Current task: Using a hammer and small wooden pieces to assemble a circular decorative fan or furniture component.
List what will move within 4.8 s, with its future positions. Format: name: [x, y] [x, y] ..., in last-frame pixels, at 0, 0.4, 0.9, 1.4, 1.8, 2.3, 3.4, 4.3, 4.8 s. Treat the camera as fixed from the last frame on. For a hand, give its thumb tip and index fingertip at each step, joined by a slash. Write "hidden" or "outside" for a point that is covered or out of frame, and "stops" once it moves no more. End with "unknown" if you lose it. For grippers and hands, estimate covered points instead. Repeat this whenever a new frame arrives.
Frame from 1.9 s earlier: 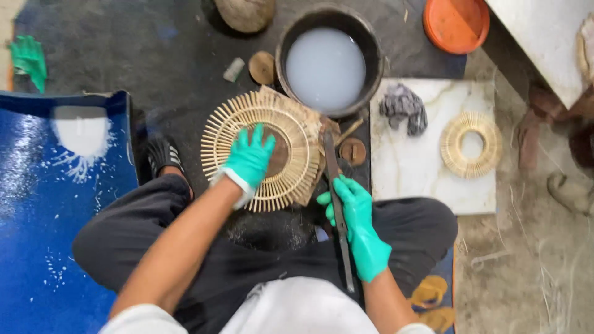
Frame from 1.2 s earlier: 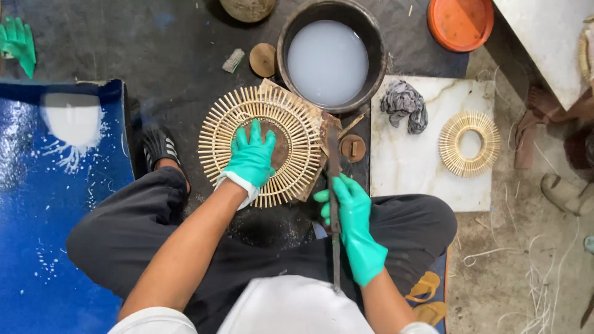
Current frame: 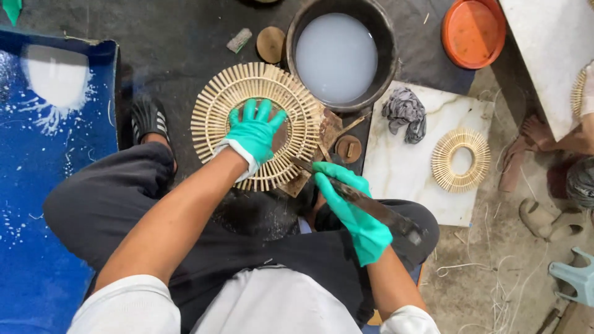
long flat metal bar: [357, 199] [372, 212] [359, 203] [357, 208] [364, 214] [366, 218] [368, 219] [342, 204] [340, 199]
left hand: [270, 147]/[283, 112] [264, 150]/[289, 118] [263, 148]/[290, 125] [260, 152]/[290, 123] [267, 154]/[291, 132] [272, 152]/[288, 138] [276, 147]/[282, 110] [270, 155]/[284, 118] [267, 155]/[286, 123]
right hand: [323, 182]/[321, 165] [324, 185]/[318, 167] [325, 185]/[320, 167] [321, 188]/[318, 172] [324, 188]/[323, 174] [326, 191]/[323, 176] [330, 188]/[329, 173] [342, 177]/[338, 164] [343, 178]/[337, 166]

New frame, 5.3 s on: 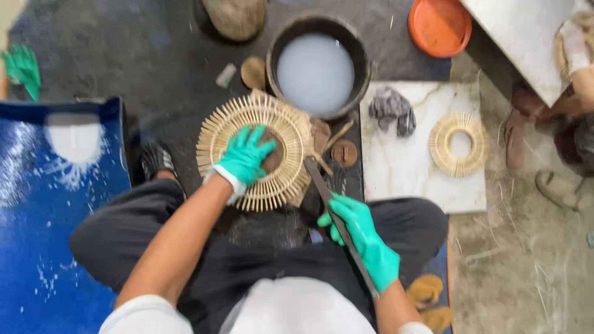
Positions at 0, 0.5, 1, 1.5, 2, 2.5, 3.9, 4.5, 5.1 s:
long flat metal bar: [341, 226] [335, 221] [332, 211] [339, 215] [332, 215] [336, 227] [358, 223] [386, 212] [347, 213]
left hand: [262, 172]/[274, 141] [267, 175]/[265, 132] [254, 181]/[274, 145] [268, 171]/[263, 129] [280, 162]/[257, 127] [286, 153]/[253, 124] [249, 168]/[271, 136] [271, 169]/[269, 127] [263, 168]/[283, 138]
right hand: [337, 201]/[329, 195] [332, 190]/[326, 183] [330, 186]/[324, 178] [337, 191]/[332, 182] [330, 193]/[324, 187] [332, 199]/[326, 193] [358, 189]/[358, 173] [343, 187]/[338, 170] [317, 197]/[308, 183]

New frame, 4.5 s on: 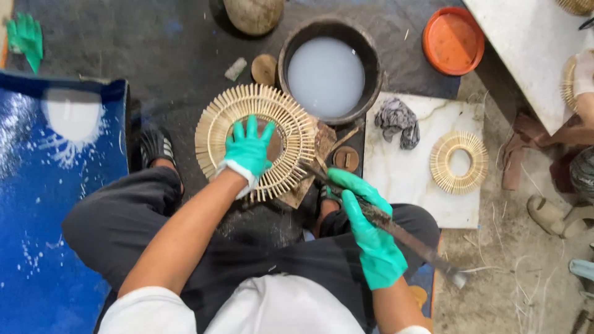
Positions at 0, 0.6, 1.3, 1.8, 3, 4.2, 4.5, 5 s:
long flat metal bar: [382, 223] [344, 220] [347, 225] [330, 229] [349, 222] [333, 227] [332, 226] [330, 218]
left hand: [268, 168]/[272, 125] [261, 166]/[284, 138] [257, 170]/[285, 156] [266, 167]/[275, 127] [280, 157]/[286, 141] [259, 172]/[277, 140] [266, 164]/[280, 140] [256, 167]/[282, 147]
right hand: [343, 194]/[339, 176] [314, 201]/[307, 185] [312, 209]/[307, 196] [302, 207]/[298, 191] [320, 201]/[315, 186] [330, 200]/[325, 188] [330, 202]/[327, 188] [330, 193]/[329, 180]

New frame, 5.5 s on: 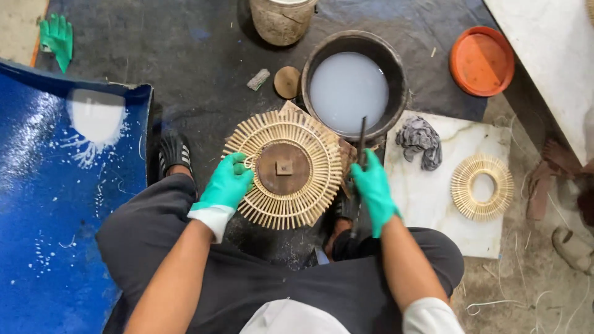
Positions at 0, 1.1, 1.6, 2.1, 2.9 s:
round spoked bamboo frame with wooden center disc: [282, 169] [310, 140] [304, 146] [298, 148] [297, 149]
long flat metal bar: [359, 172] [355, 149] [355, 149] hidden hidden
left hand: [248, 172]/[244, 158] [276, 153]/[268, 150] [264, 140]/[261, 137] [275, 145]/[267, 123] [262, 150]/[263, 142]
right hand: [355, 165]/[367, 149] outside [412, 70]/[402, 81] [322, 116]/[336, 124] [338, 94]/[340, 95]

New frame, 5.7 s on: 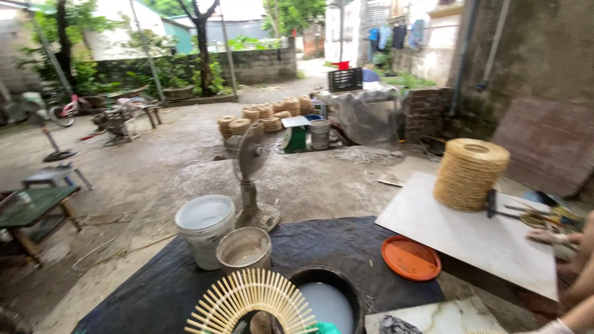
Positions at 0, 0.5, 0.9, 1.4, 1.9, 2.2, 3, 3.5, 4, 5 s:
round spoked bamboo frame with wooden center disc: [251, 308] [250, 320] outside outside outside outside outside outside outside outside
right hand: [312, 290]/[311, 287] [279, 285]/[279, 282] [286, 331]/[288, 328] outside/[291, 333] [301, 318]/[313, 317] [304, 323]/[316, 321] [300, 315]/[294, 314] outside outside outside

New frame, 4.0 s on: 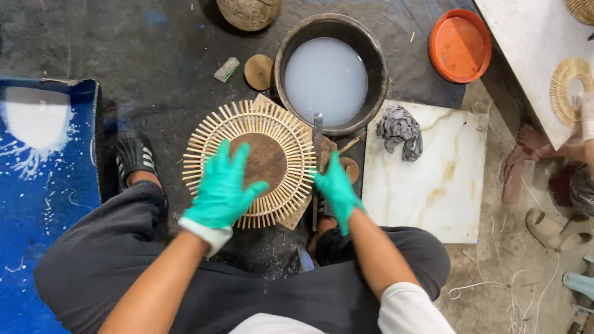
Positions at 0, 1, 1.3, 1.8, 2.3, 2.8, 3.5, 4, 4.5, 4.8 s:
round spoked bamboo frame with wooden center disc: [250, 164] [257, 164] [260, 161] [260, 161] [256, 165] [256, 162] [260, 158] [263, 172] [261, 165] [262, 170]
long flat metal bar: [316, 171] [353, 193] [326, 198] [342, 192] [349, 167] [368, 206] [333, 260] [327, 265] [332, 268] [341, 271]
small wooden stick tool: [337, 182] [335, 176] [296, 183] [306, 181] [313, 175] [338, 159] [312, 235] [301, 247] [316, 245] [322, 244]
left hand: [261, 184]/[239, 144] [269, 182]/[268, 152] [283, 164]/[279, 159] [293, 182]/[291, 161] [270, 192]/[254, 143] [272, 192]/[257, 143] [276, 193]/[262, 142] [273, 197]/[266, 147] [273, 199]/[270, 148] [268, 199]/[276, 151]
right hand: [311, 169]/[337, 152] [337, 183]/[335, 188] [317, 210]/[324, 209] [328, 186]/[325, 183] [336, 175]/[340, 180] [355, 174]/[354, 175] [332, 236]/[318, 221] [324, 240]/[309, 231] [328, 238]/[314, 229] [335, 237]/[322, 229]

